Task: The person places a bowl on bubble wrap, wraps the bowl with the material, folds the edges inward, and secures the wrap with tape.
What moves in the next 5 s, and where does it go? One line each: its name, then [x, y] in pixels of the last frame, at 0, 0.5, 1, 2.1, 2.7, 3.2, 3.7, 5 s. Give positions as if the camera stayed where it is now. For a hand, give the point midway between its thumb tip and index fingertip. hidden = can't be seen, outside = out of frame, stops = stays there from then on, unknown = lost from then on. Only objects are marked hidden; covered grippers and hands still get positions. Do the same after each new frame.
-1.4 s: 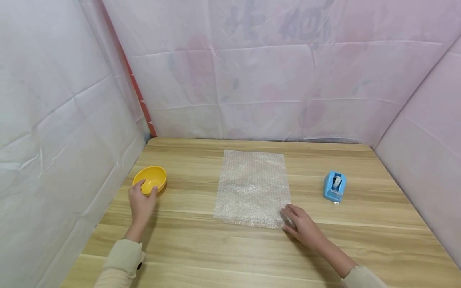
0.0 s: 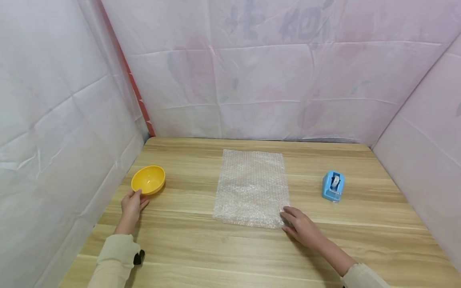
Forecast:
yellow bowl: [148, 181] [149, 181] [151, 180] [181, 180] [198, 179] [215, 179] [228, 177] [254, 174]
left hand: [139, 193] [140, 193] [143, 193] [173, 190] [191, 188] [208, 186] [221, 184] [248, 179]

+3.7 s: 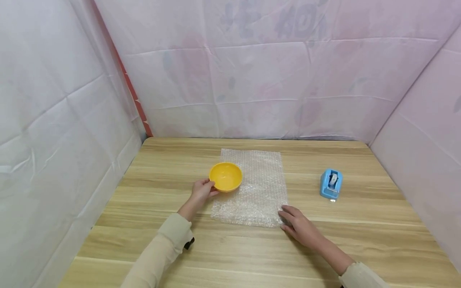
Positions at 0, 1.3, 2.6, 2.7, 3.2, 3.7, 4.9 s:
yellow bowl: [225, 177] [252, 173] stops
left hand: [219, 183] [246, 178] [247, 180] [245, 179] [232, 187] [228, 189] [247, 176]

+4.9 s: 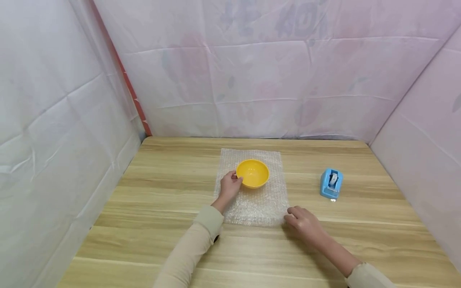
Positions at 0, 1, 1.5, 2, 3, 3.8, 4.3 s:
right hand: [294, 222] [286, 195] [275, 182] [266, 178] [266, 189] stops

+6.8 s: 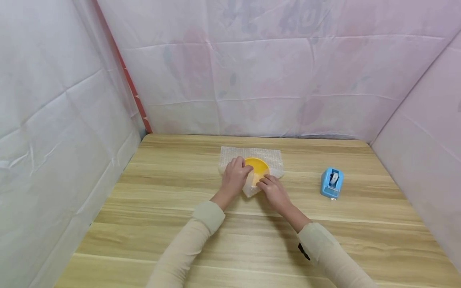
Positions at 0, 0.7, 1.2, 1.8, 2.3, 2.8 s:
left hand: [258, 168] [261, 170] [264, 171] [264, 188] [261, 191] [260, 191]
right hand: [267, 188] [267, 187] [266, 187] [266, 187] [266, 187] [275, 177]

